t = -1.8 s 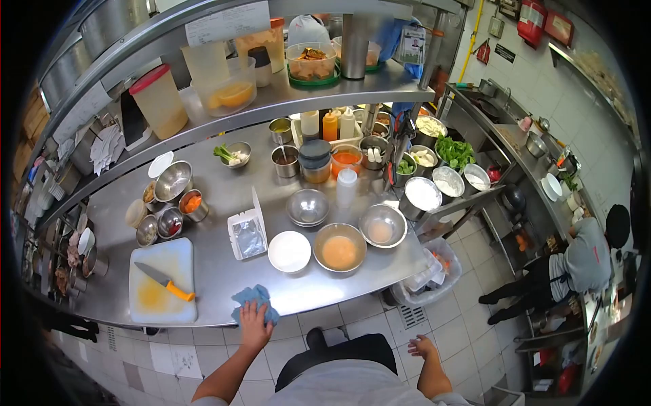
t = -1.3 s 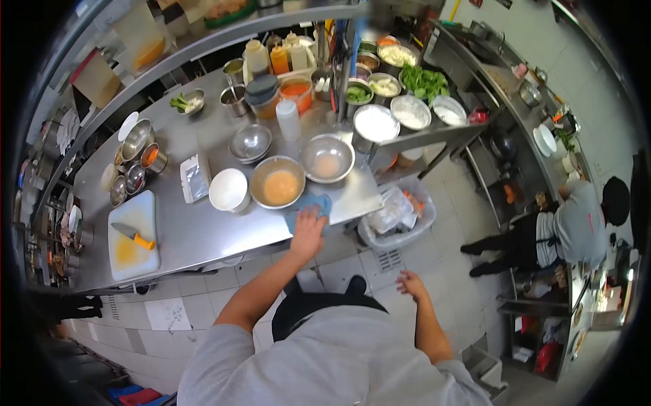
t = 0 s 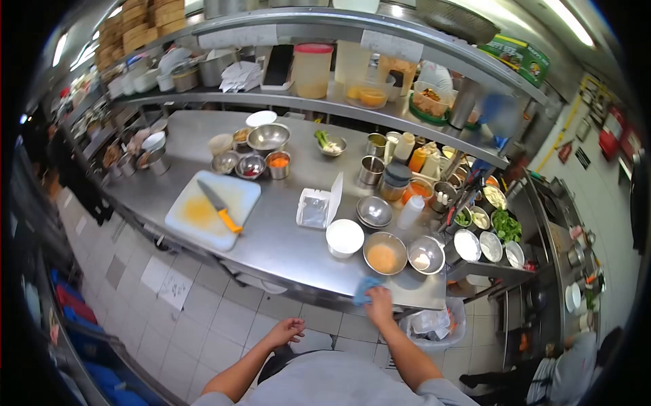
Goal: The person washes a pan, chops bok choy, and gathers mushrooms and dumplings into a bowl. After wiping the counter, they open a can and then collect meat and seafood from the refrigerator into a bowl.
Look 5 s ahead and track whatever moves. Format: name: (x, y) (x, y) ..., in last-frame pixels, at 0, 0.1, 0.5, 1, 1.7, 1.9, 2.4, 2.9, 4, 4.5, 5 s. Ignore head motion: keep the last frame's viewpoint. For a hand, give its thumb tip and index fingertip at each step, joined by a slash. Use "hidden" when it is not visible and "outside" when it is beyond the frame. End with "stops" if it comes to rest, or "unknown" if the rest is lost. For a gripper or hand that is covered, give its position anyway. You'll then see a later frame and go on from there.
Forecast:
blue cloth: (366, 291) (331, 288) (251, 247) (258, 242) stops
left hand: (302, 328)/(303, 321) (293, 318)/(291, 304) (263, 263)/(258, 245) (276, 261)/(275, 248) (272, 260)/(277, 251) (270, 286)/(280, 284) (249, 336)/(253, 337) (269, 373)/(274, 372) (81, 379)/(84, 383) unknown
right hand: (368, 304)/(368, 294) (330, 295)/(331, 282) (296, 276)/(299, 266) (314, 287)/(317, 293) (307, 280)/(306, 281) (298, 305)/(302, 304) (241, 388)/(240, 381) (173, 374)/(172, 370) unknown

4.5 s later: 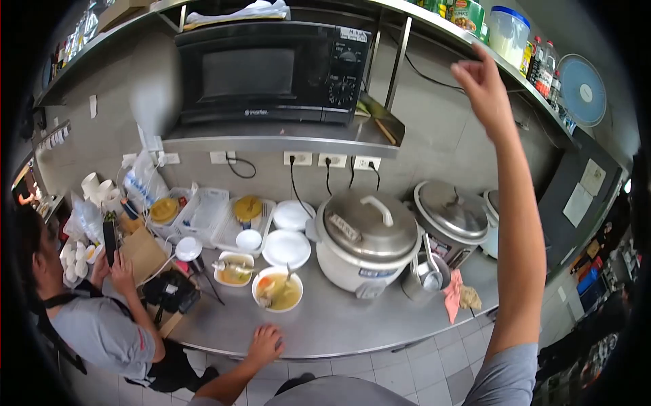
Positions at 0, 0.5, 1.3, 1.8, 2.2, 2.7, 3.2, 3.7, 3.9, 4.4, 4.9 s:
left hand: (283, 345)/(282, 336) (280, 340)/(277, 329) outside unknown
right hand: (453, 68)/(470, 47) (378, 14)/(389, 3) (244, 158)/(239, 88) unknown

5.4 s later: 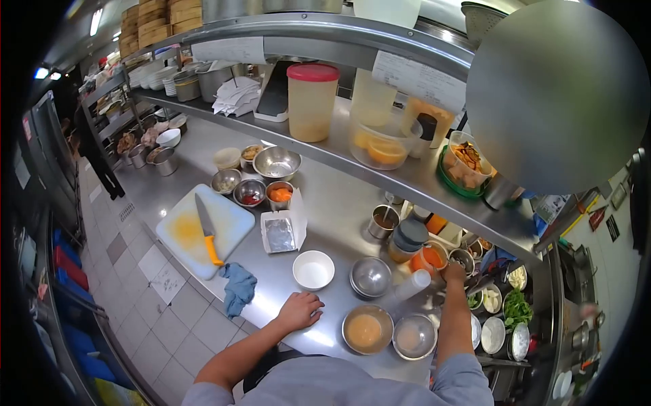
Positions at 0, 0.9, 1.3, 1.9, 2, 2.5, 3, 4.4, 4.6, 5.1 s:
white-handled can opener: (455, 275) (449, 283) (308, 324) (306, 346) (311, 345) (317, 318) (311, 333) (313, 322) (308, 329) (315, 338)
left hand: (319, 313)/(321, 307) (318, 317)/(319, 310) (303, 342)/(318, 334) (284, 343)/(288, 333) (288, 327)/(291, 314) (298, 324)/(304, 301) unknown
right hand: (448, 264)/(452, 265) (446, 295)/(455, 282) (312, 358)/(318, 339) (285, 367)/(293, 354) (293, 362)/(300, 352) (300, 339)/(305, 328) (297, 348)/(306, 336) (298, 339)/(307, 332) (295, 338)/(308, 330) (298, 349)/(304, 339)

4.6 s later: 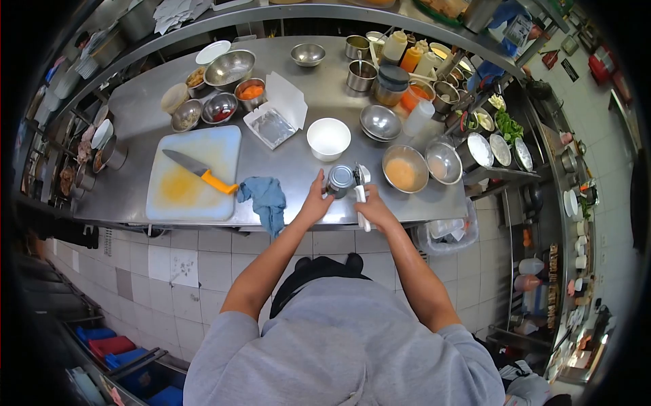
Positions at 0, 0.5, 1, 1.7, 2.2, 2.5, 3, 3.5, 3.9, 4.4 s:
white-handled can opener: (361, 191) (370, 198) (380, 223) (366, 191) (366, 190) (366, 192) (361, 192) (357, 200) (355, 202) (348, 201)
left hand: (333, 195)/(321, 171) (325, 190)/(349, 206) (348, 187)/(339, 177) (352, 196)/(336, 168) (361, 222)/(359, 211) (371, 218)/(371, 211) (366, 204)/(367, 207) (360, 219)/(360, 214) (359, 225)/(358, 218) (354, 224)/(352, 217)
right hand: (358, 206)/(361, 192) (363, 217)/(360, 205) (376, 242)/(371, 225) (365, 209)/(364, 183) (365, 209)/(357, 187) (360, 212)/(362, 190) (365, 191)/(360, 194) (369, 195)/(369, 181) (369, 191)/(369, 182) (365, 190)/(365, 185)

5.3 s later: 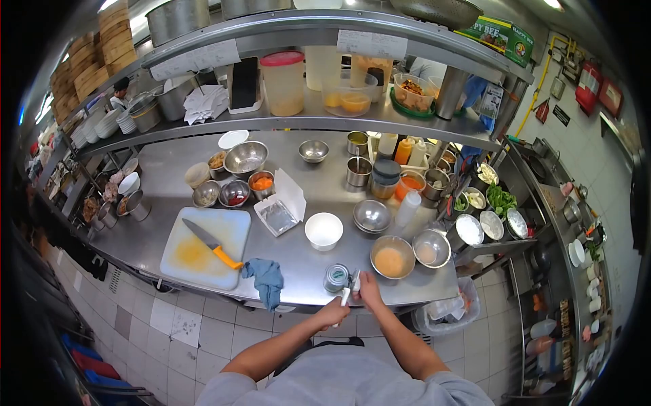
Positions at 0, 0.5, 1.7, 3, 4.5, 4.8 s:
right hand: (361, 273)/(355, 278) (362, 282)/(363, 274) (361, 288)/(364, 278) (359, 275)/(357, 278) (354, 278)/(355, 273) (361, 271)/(354, 272)

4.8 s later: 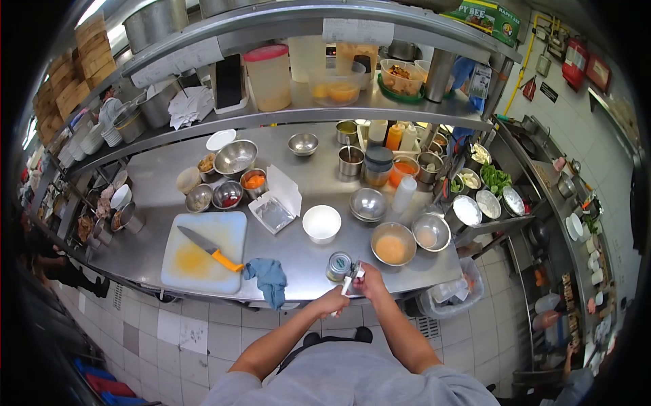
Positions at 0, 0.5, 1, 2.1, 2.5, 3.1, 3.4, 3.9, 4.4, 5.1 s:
green and yellow can: (339, 267) (336, 261) (336, 261) (340, 253) (347, 245) (352, 217) (336, 167) (316, 156) stops
round metal can lid: (341, 263) (337, 258) (337, 258) (340, 250) (348, 241) (375, 204) (433, 225) (476, 298) hidden hidden
white-handled can opener: (348, 282) (347, 280) (373, 269) (421, 163) stops
small steel bowl: (302, 144) (302, 144) (302, 144) (302, 144) (302, 144) (302, 144) (302, 144) (299, 147) (295, 150) (307, 257)
left hand: (348, 304)/(348, 295) (340, 276)/(352, 290) (361, 280)/(367, 272) (355, 262)/(332, 244) (358, 255)/(341, 237) (362, 226)/(348, 206) (346, 169)/(335, 157) (318, 161)/(317, 152) (288, 150)/(286, 148) (295, 284)/(286, 278)
right hand: (363, 261)/(356, 262) (351, 277)/(343, 293) (363, 287)/(368, 277) (375, 236)/(368, 224) (352, 252)/(350, 236) (377, 211)/(379, 206) (432, 230)/(435, 227) (474, 301)/(477, 302) (470, 250)/(474, 248) (383, 206)/(389, 199)

